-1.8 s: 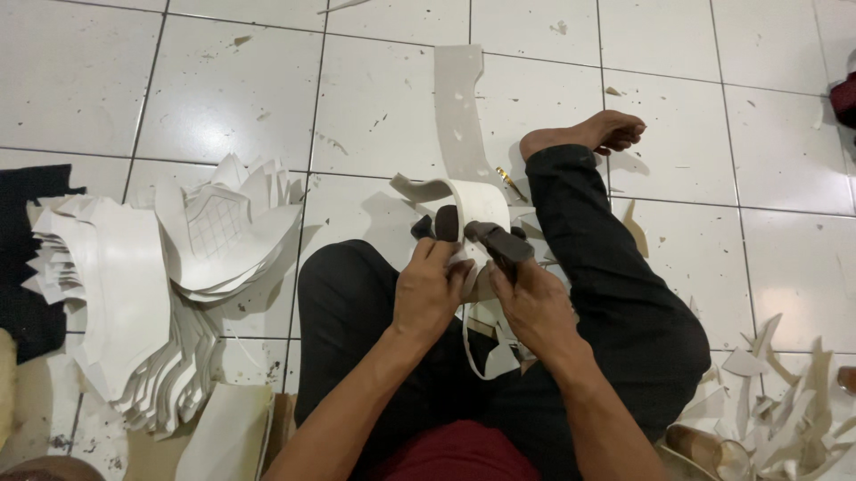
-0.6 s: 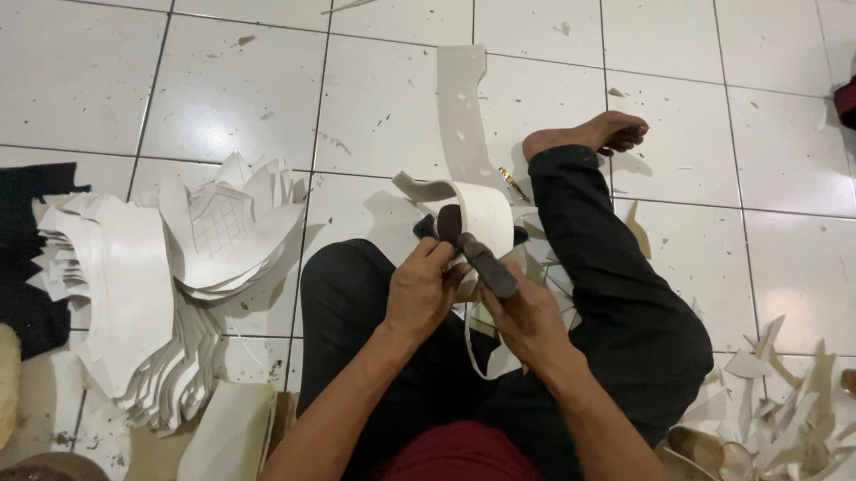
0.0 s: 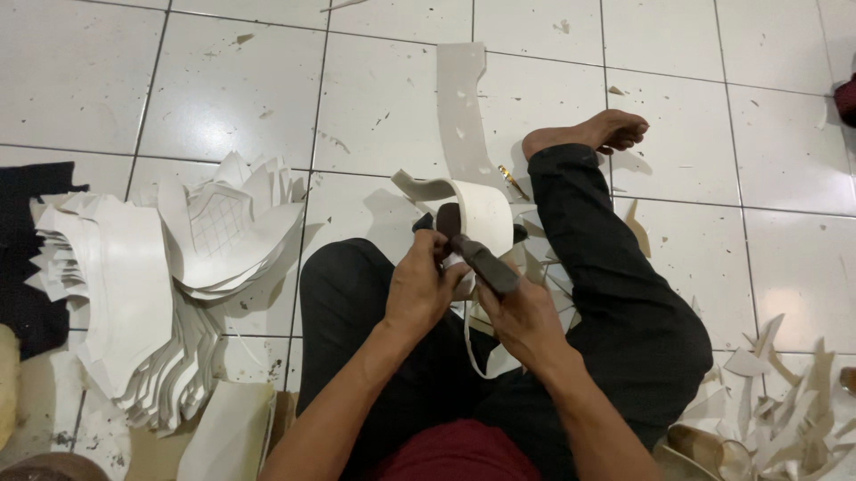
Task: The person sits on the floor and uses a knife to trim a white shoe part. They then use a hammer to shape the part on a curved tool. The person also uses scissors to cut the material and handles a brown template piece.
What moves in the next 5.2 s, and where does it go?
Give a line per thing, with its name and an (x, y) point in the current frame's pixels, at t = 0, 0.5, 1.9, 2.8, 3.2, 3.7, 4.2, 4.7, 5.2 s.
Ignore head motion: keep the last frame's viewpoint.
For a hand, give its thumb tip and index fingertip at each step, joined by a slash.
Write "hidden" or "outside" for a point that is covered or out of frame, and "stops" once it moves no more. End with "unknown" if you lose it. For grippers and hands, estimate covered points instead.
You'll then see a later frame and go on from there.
hammer: (488, 267) (564, 274) hidden hidden hidden hidden hidden hidden hidden
white shoe part with tan lining: (483, 219) (469, 233) (628, 290) (532, 328) (535, 328) (567, 303) (549, 317) (546, 324) (558, 307)
left hand: (468, 264)/(442, 244) (453, 233)/(442, 210) (595, 354)/(596, 312) (542, 304)/(544, 291) (561, 282)/(547, 287) (525, 314)/(512, 319) (510, 324)/(510, 319) (505, 298)/(489, 282) (556, 349)/(537, 309)
right hand: (480, 285)/(490, 287) (549, 289)/(547, 298) (635, 343)/(608, 298) (552, 340)/(542, 331) (537, 350)/(539, 375) (619, 332)/(591, 300) (581, 332)/(582, 297) (552, 350)/(560, 311) (550, 343)/(559, 300)

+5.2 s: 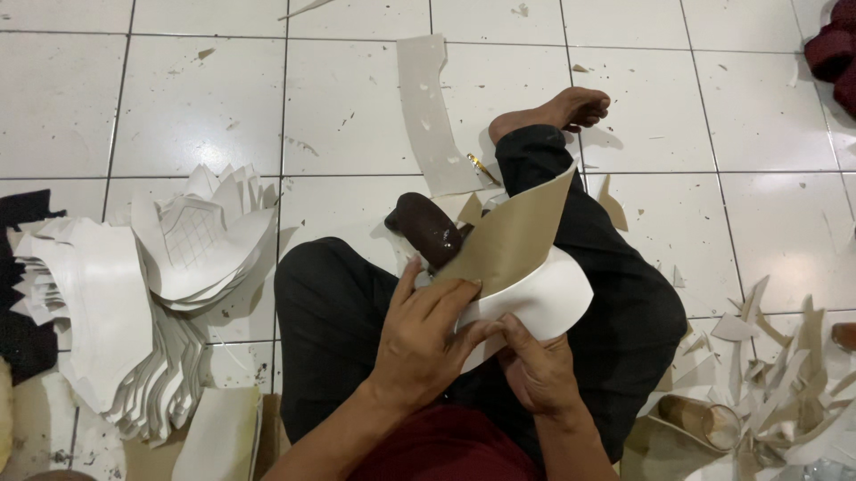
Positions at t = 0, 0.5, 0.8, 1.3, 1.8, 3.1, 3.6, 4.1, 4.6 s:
white shoe part with tan lining: (506, 283) (484, 304) (486, 303) (499, 299) (497, 300) (497, 302) (505, 311) stops
left hand: (497, 322)/(477, 286) (456, 294)/(440, 284) (460, 292)/(452, 288) (488, 330)/(476, 296) (482, 319)/(475, 300) (473, 319)/(475, 313) (466, 328)/(472, 324) (486, 326)/(472, 324) (478, 324)/(466, 325)
right hand: (506, 321)/(514, 279) (496, 329)/(509, 287) (489, 332)/(500, 291) (499, 330)/(502, 290) (509, 330)/(510, 281) (503, 321)/(507, 281) (537, 323)/(544, 285) (529, 324)/(532, 293) (545, 317)/(534, 296)

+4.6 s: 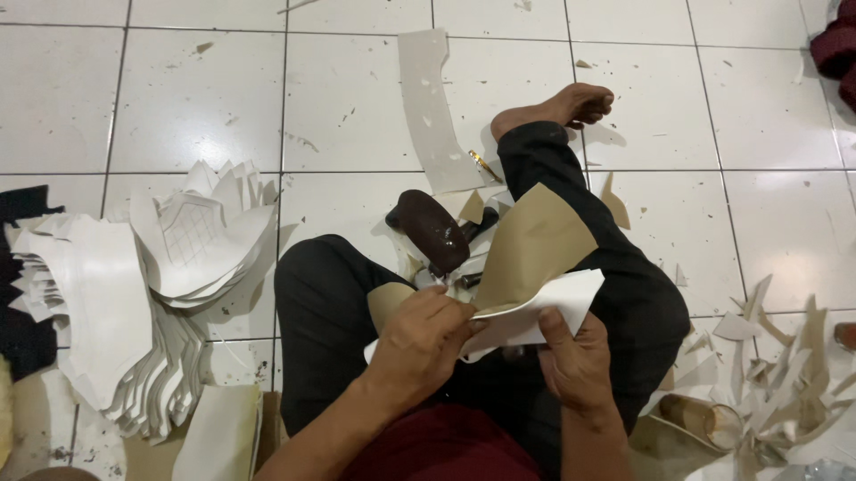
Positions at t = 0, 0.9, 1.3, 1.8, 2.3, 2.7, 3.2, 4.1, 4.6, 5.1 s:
white shoe part with tan lining: (506, 305) (496, 312) (506, 311) (498, 326) (509, 327) (518, 337) (524, 317) (518, 329) (541, 309) (462, 300)
left hand: (481, 319)/(468, 321) (481, 319)/(473, 327) (500, 323)/(495, 303) (488, 318)/(485, 326) (511, 323)/(506, 327) (524, 331)/(529, 318) (524, 316)/(530, 314) (566, 300)/(543, 319) (479, 376)/(493, 384) (407, 297)/(397, 258)
right hand: (547, 312)/(537, 291) (539, 312)/(527, 296) (540, 308)/(536, 281) (545, 319)/(566, 309) (541, 319)/(564, 298) (551, 336)/(562, 323) (559, 319)/(581, 252) (524, 334)/(529, 295) (611, 293)/(583, 277) (561, 301)/(545, 289)

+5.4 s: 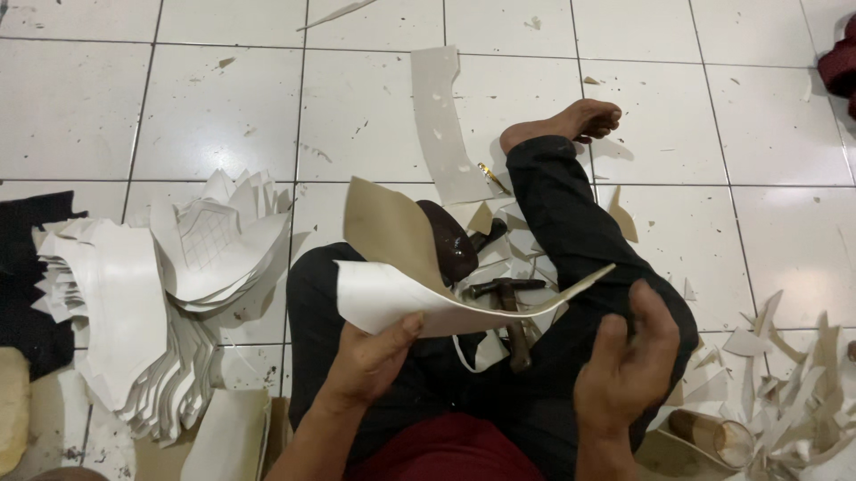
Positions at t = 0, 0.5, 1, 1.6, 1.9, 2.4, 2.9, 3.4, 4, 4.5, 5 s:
white shoe part with tan lining: (441, 297) (448, 307) (445, 300) (438, 298) (438, 304) (469, 337) (436, 300) (439, 297) (448, 299) (448, 300) (478, 340)
left hand: (419, 319)/(413, 273) (409, 323)/(428, 285) (431, 306)/(439, 288) (429, 294)/(431, 290) (437, 309)/(438, 296) (481, 367)/(489, 358) (438, 308)/(441, 301) (441, 302)/(443, 291) (453, 299)/(456, 274) (453, 301)/(451, 284) (484, 346)/(493, 334)
right hand: (615, 317)/(634, 297) (488, 341)/(494, 330) (474, 345)/(478, 315) (468, 341)/(467, 317) (474, 341)/(490, 355) (476, 343)/(463, 310) (461, 345)/(450, 332) (462, 341)/(473, 348) (465, 337)/(474, 335) (471, 334)/(484, 349) (494, 323)/(479, 274)

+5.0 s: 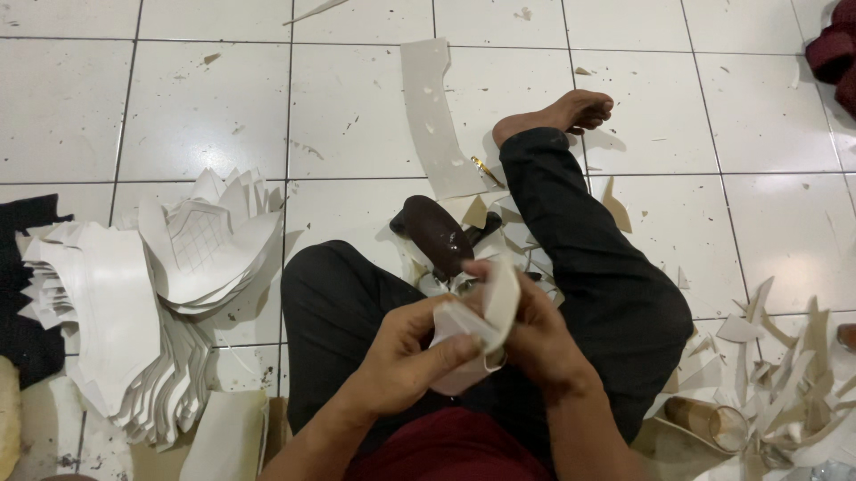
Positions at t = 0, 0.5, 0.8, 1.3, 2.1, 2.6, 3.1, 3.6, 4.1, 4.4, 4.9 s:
white shoe part with tan lining: (472, 337) (444, 304) (449, 297) (458, 283) (482, 278) (517, 275) (522, 311) (509, 319) (585, 358) (595, 367) (611, 371)
left hand: (479, 343)/(487, 330) (448, 290)/(451, 286) (455, 286)/(450, 282) (465, 292)/(462, 283) (486, 311)/(480, 277) (489, 324)/(489, 298) (506, 329)/(513, 314) (503, 316)/(502, 290) (530, 352)/(529, 363) (523, 373)/(512, 383) (601, 335)/(570, 278)
right hand: (488, 319)/(472, 270) (479, 332)/(456, 316) (463, 326)/(478, 347) (465, 318)/(473, 337) (504, 297)/(495, 288) (550, 278)/(561, 240) (597, 246)/(556, 242) (565, 377)/(591, 391) (675, 361)/(689, 356) (756, 358)/(766, 326) (672, 337)/(686, 289)

